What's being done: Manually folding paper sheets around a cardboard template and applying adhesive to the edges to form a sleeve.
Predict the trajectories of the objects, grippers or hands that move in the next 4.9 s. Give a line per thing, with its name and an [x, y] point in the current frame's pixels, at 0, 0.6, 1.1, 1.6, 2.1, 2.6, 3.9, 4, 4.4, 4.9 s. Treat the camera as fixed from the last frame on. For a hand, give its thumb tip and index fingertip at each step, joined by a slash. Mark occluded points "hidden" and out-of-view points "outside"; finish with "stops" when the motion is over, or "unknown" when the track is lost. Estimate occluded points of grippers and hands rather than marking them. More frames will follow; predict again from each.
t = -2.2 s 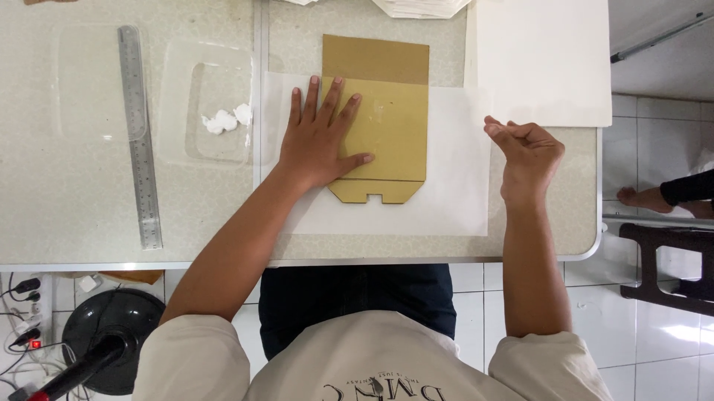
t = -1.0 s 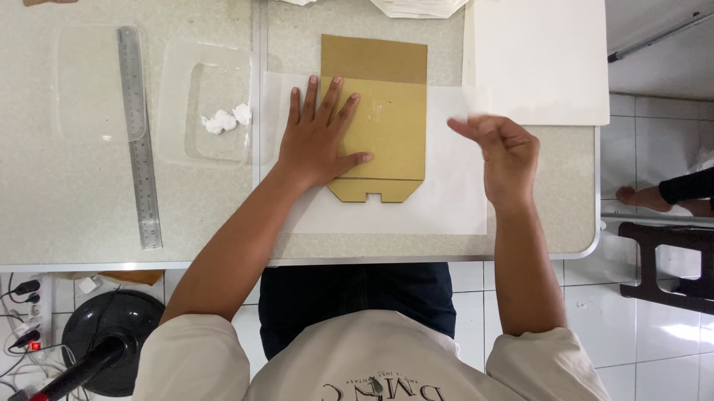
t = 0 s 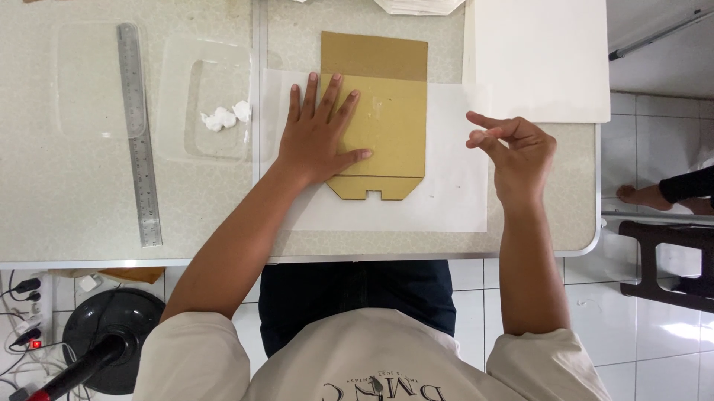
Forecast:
right hand: [475, 130]/[485, 143] [459, 125]/[466, 118] [469, 123]/[468, 114] [464, 131]/[478, 90] [465, 126]/[466, 119] [465, 130]/[482, 76] [483, 156]/[464, 147] [466, 153]/[452, 144] [435, 218]/[457, 113] [446, 169]/[470, 104]

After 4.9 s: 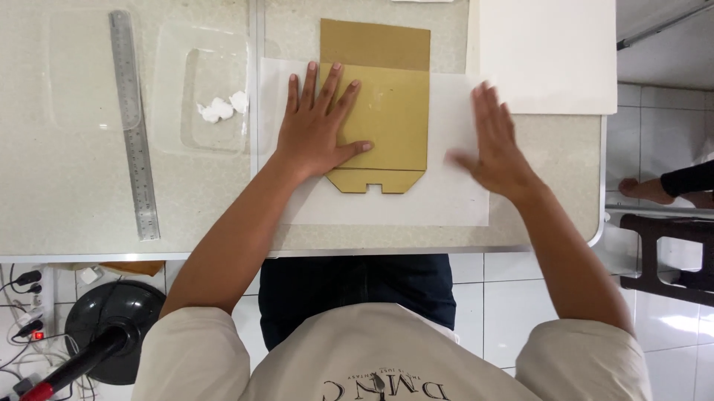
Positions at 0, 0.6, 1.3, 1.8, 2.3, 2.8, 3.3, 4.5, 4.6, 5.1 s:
white paper sheet: [376, 147] [376, 147] [378, 147] [383, 147] [379, 146] [360, 145] [363, 147] [367, 138] [368, 139] [373, 137]
left hand: [372, 144]/[356, 80] [372, 143]/[355, 80] [371, 143]/[355, 81] [372, 144]/[355, 82] [371, 144]/[355, 82] [365, 140]/[356, 84] [360, 131]/[360, 86] [324, 101]/[285, 61] [325, 100]/[285, 61] [317, 119]/[303, 63]
right hand: [447, 162]/[473, 95] [459, 184]/[469, 134] [477, 134]/[539, 89] [503, 116]/[539, 61] [483, 103]/[499, 38] [369, 115]/[358, 65] [420, 92]/[449, 53] [390, 86]/[415, 45] stops

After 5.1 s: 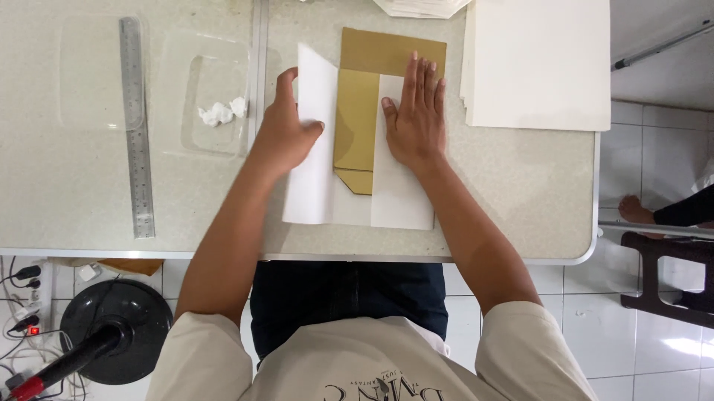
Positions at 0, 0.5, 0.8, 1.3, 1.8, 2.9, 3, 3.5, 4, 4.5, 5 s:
white paper sheet: [368, 145] [384, 147] [385, 147] [385, 149] stops
brown cardboard template: [385, 111] [385, 111] [385, 111] [390, 53] [374, 58] stops
left hand: [312, 125]/[300, 71] [374, 133]/[375, 78] [376, 140]/[379, 93] [381, 142]/[384, 110] [382, 147]/[381, 130] [397, 140]/[383, 82] [397, 141]/[390, 89] stops
right hand: [389, 96]/[413, 58] [412, 91]/[432, 51] [412, 92]/[431, 52] [408, 92]/[427, 51] [389, 103]/[388, 61] [402, 90]/[416, 48] [397, 92]/[406, 49] [390, 170]/[392, 130] [423, 153]/[462, 95] [425, 210]/[430, 118] [402, 195]/[423, 110]

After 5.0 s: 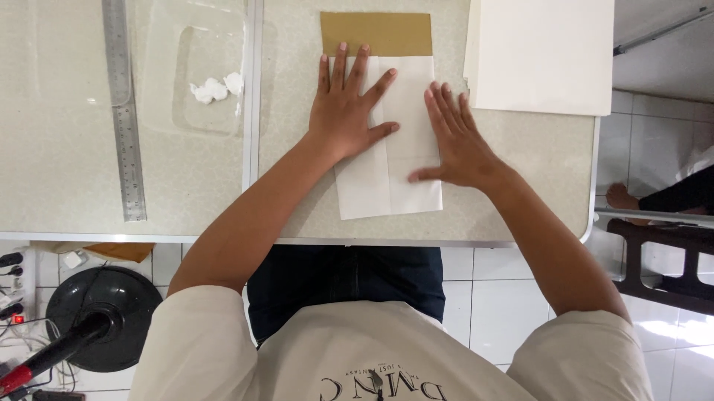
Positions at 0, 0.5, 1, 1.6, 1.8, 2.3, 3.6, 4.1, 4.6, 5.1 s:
left hand: [399, 125]/[394, 68] [399, 125]/[393, 68] [389, 111]/[392, 67] [390, 119]/[392, 69] [391, 112]/[391, 68] [396, 123]/[393, 69] [399, 124]/[394, 68] [394, 125]/[395, 68] [393, 120]/[378, 54] [356, 78]/[365, 34]
right hand: [405, 179]/[429, 91] [405, 199]/[418, 110] [325, 178]/[352, 100] [332, 221]/[348, 133] [339, 167]/[364, 104] [350, 233]/[346, 167] [396, 169]/[407, 120] [387, 220]/[393, 184] [385, 106]/[400, 62] [397, 82]/[415, 41]

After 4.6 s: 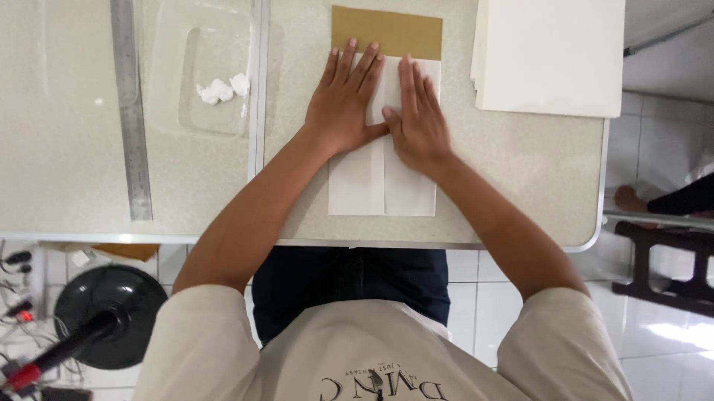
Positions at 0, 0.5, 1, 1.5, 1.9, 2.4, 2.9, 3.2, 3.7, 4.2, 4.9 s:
brown cardboard template: [387, 33] [383, 28] [337, 31] stops
left hand: [396, 121]/[381, 54] [359, 79]/[368, 34] [341, 64]/[357, 26] [299, 36]/[320, 26] [304, 36]/[313, 26] [278, 34]/[293, 19] [261, 71]/[227, 15] [298, 39]/[294, 14] [310, 42]/[326, 42] [312, 48]/[327, 42] [314, 52]/[328, 42]
right hand: [388, 107]/[403, 62] [400, 82]/[418, 41] [408, 90]/[409, 47] [403, 89]/[399, 49] [268, 67]/[252, 53] [240, 89]/[214, 68] [256, 65]/[216, 79] [268, 56]/[203, 52] [261, 83]/[227, 94] [244, 90]/[244, 114] [245, 90]/[225, 106]

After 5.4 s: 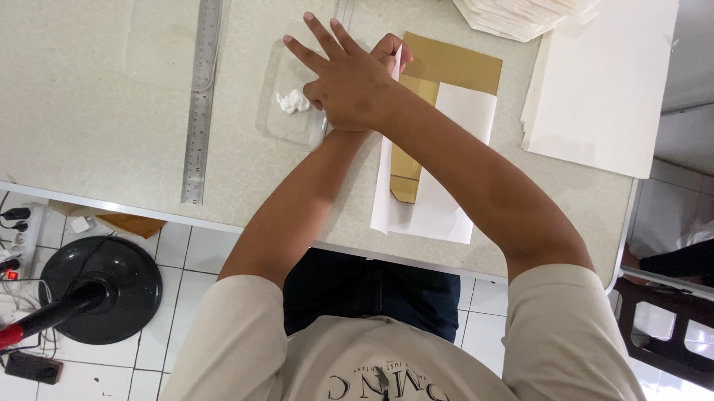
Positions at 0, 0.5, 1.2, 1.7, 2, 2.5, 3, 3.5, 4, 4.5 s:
white paper sheet: [432, 162] [430, 160] [423, 155] stops
left hand: [385, 68]/[403, 64] [388, 63]/[389, 74] [392, 59]/[402, 65] stops
right hand: [323, 100]/[328, 119] [382, 83]/[343, 70] [441, 134]/[451, 95] [434, 124]/[433, 92] [428, 124]/[426, 100] [424, 119]/[424, 93] [433, 124]/[437, 77] [444, 134]/[424, 105] [438, 162]/[419, 130] [434, 165]/[412, 147]

